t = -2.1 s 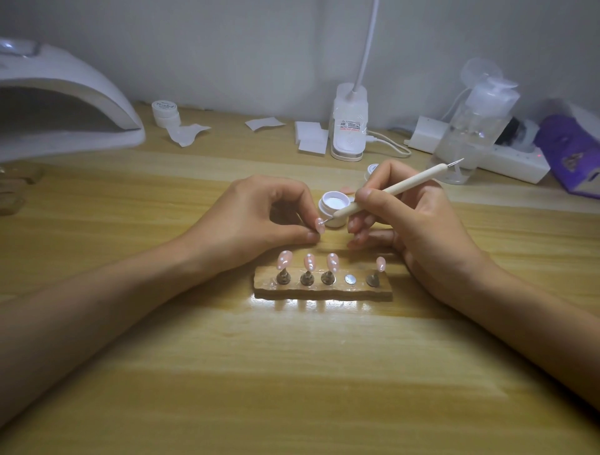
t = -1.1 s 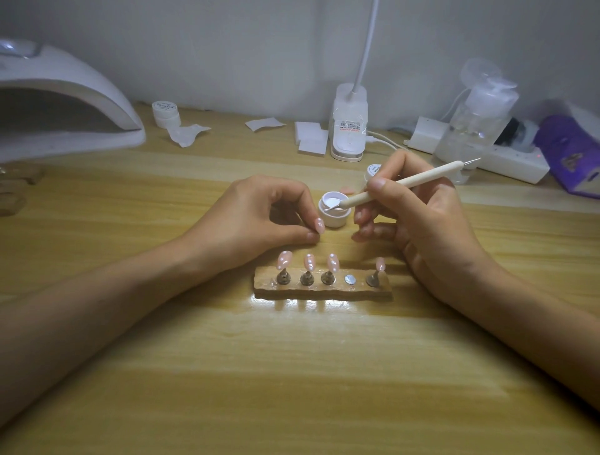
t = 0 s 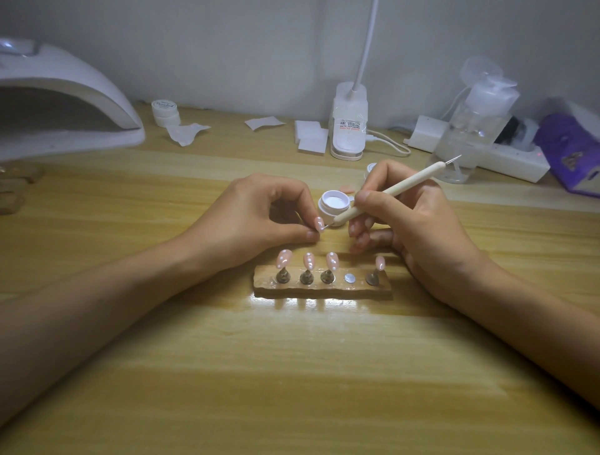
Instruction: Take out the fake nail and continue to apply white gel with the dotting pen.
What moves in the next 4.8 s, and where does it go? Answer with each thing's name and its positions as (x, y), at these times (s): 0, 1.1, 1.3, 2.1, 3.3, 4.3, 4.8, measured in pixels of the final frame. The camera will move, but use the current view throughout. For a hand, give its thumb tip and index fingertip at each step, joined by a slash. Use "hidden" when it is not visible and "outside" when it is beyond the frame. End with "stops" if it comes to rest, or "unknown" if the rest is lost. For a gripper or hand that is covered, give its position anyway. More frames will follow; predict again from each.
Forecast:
white dotting pen: (392, 191) (407, 183) (408, 182) (414, 176) (416, 176) stops
pink fake nail on a metal stand: (320, 224) (318, 230) (318, 231) (322, 208) (354, 264) (341, 265) (341, 265)
left hand: (319, 239)/(318, 231) (318, 241)/(316, 234) (319, 240)/(317, 235) (333, 228)/(328, 217) (366, 271)/(361, 259) (379, 277)/(370, 267) (377, 277)/(370, 273)
right hand: (350, 196)/(367, 207) (366, 179)/(386, 194) (370, 177)/(388, 191) (393, 169)/(406, 185) (393, 169)/(409, 183) (395, 167)/(409, 181) (400, 163)/(409, 175)

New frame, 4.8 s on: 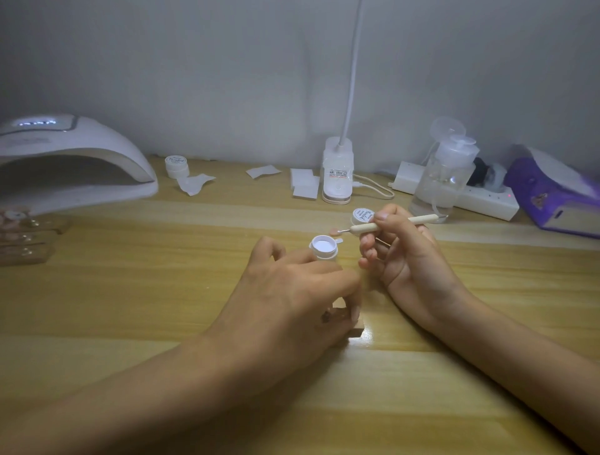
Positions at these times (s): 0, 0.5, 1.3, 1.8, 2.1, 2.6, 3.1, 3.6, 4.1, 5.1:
white dotting pen: (391, 224) (377, 222) (376, 222) (389, 214) (388, 216) (374, 236) stops
small pink fake nail on a metal stand: (354, 314) (300, 241) (313, 271) stops
left hand: (357, 316)/(351, 313) (313, 253)/(309, 247) (313, 277)/(313, 273) (310, 280)/(309, 274) (310, 279)/(307, 274) (310, 280)/(313, 275) (311, 280)/(312, 278) stops
right hand: (375, 216)/(383, 225) (346, 218)/(359, 231) (346, 219)/(359, 232) (361, 206)/(370, 220) (363, 207)/(372, 221) (345, 232)/(358, 245) (340, 234)/(354, 245) stops

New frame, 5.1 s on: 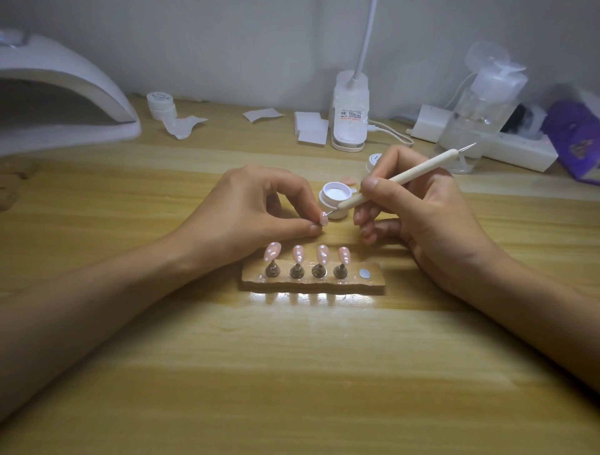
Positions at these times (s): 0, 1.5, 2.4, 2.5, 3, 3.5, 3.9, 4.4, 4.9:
white dotting pen: (399, 179) (426, 163) (397, 182) (396, 182) (403, 177) (399, 180) (398, 180) (402, 177) (408, 174)
right hand: (357, 180)/(377, 192) (381, 159)/(396, 175) (352, 184)/(371, 197) (352, 184)/(373, 196) (360, 176)/(380, 191) (357, 181)/(375, 193) (356, 181)/(374, 192) (359, 177)/(378, 190) (366, 168)/(385, 186)

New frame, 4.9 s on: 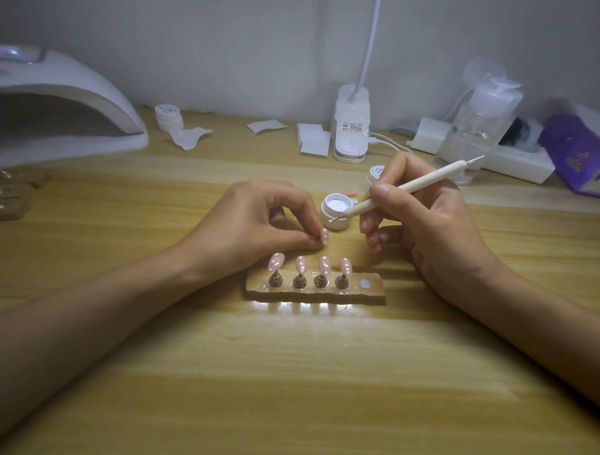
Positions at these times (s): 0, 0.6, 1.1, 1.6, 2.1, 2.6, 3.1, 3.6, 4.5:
white dotting pen: (407, 189) (428, 174) (390, 182) (361, 174) (428, 253) (421, 254) (318, 171) (245, 157) (321, 211)
pink fake nail on a metal stand: (345, 269) (345, 269) (345, 269) (345, 269) (345, 269) (345, 269) (345, 269) (345, 269) (534, 250)
small pink fake nail on a metal stand: (324, 236) (313, 202) (318, 204) (311, 188) (380, 267) (372, 266) (367, 268) (367, 268) (566, 253)
wooden holder with fake nails: (315, 286) (315, 286) (315, 286) (315, 286) (315, 286) (315, 286) (315, 286) (315, 286) (498, 259)
left hand: (321, 248)/(321, 241) (321, 216)/(317, 212) (321, 217)/(316, 201) (319, 208)/(302, 194) (294, 159)/(302, 201) (295, 157)/(302, 201) (277, 136)/(298, 165) (244, 127)/(251, 139) (372, 174)/(359, 208)
right hand: (367, 182)/(385, 200) (394, 171)/(389, 162) (334, 214)/(336, 208) (312, 204)/(315, 201) (373, 277)/(380, 278) (369, 281)/(377, 278) (280, 160)/(265, 171) (334, 188)/(302, 137) (546, 287)/(556, 261)

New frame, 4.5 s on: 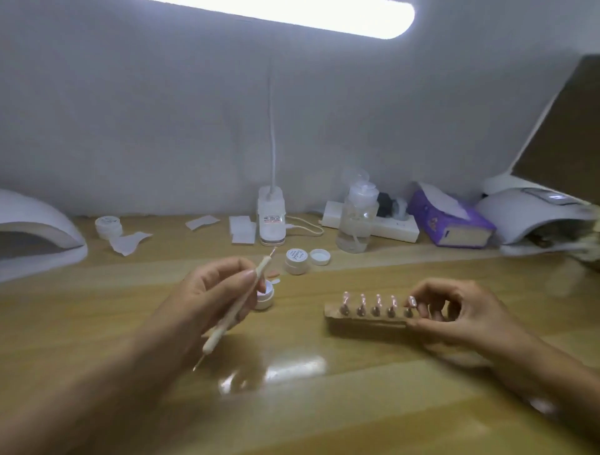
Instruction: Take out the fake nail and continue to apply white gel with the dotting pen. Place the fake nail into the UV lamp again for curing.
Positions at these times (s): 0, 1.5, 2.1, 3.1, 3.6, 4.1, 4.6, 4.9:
white dotting pen: (235, 307) (433, 276) stops
pink fake nail on a metal stand: (393, 304) (506, 257) (506, 257) (506, 257) (543, 255) hidden hidden hidden
small pink fake nail on a metal stand: (412, 303) (511, 269) (511, 269) (511, 269) (557, 264) hidden hidden hidden
wooden holder with fake nails: (374, 314) (489, 262) (489, 262) (489, 262) (529, 258) (562, 253) (553, 237) hidden
left hand: (266, 277)/(265, 297) (440, 253)/(437, 267) (442, 255)/(440, 269) stops
right hand: (410, 328)/(410, 309) (533, 244)/(549, 248) (566, 267)/(586, 274) (529, 277)/(514, 268) (549, 276)/(548, 265) (594, 268)/(591, 271) (544, 246)/(557, 241) (579, 212)/(572, 199)

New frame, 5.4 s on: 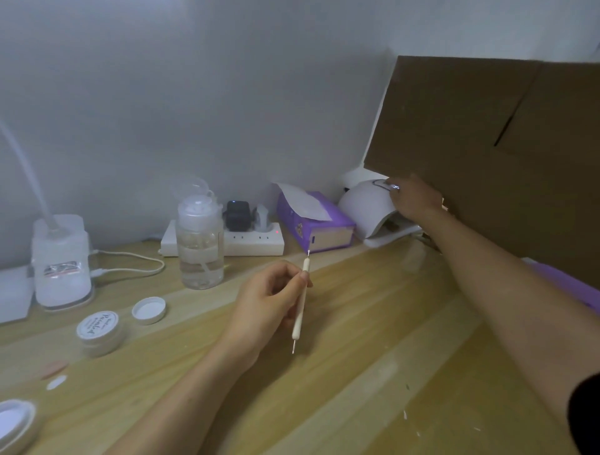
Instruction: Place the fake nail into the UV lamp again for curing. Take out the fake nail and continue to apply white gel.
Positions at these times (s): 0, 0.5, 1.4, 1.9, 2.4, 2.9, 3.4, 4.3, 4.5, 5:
white dotting pen: (301, 300) (308, 295) outside hidden hidden outside outside outside outside (111, 330)
right hand: (395, 187)/(387, 179) (372, 210)/(358, 182) unknown

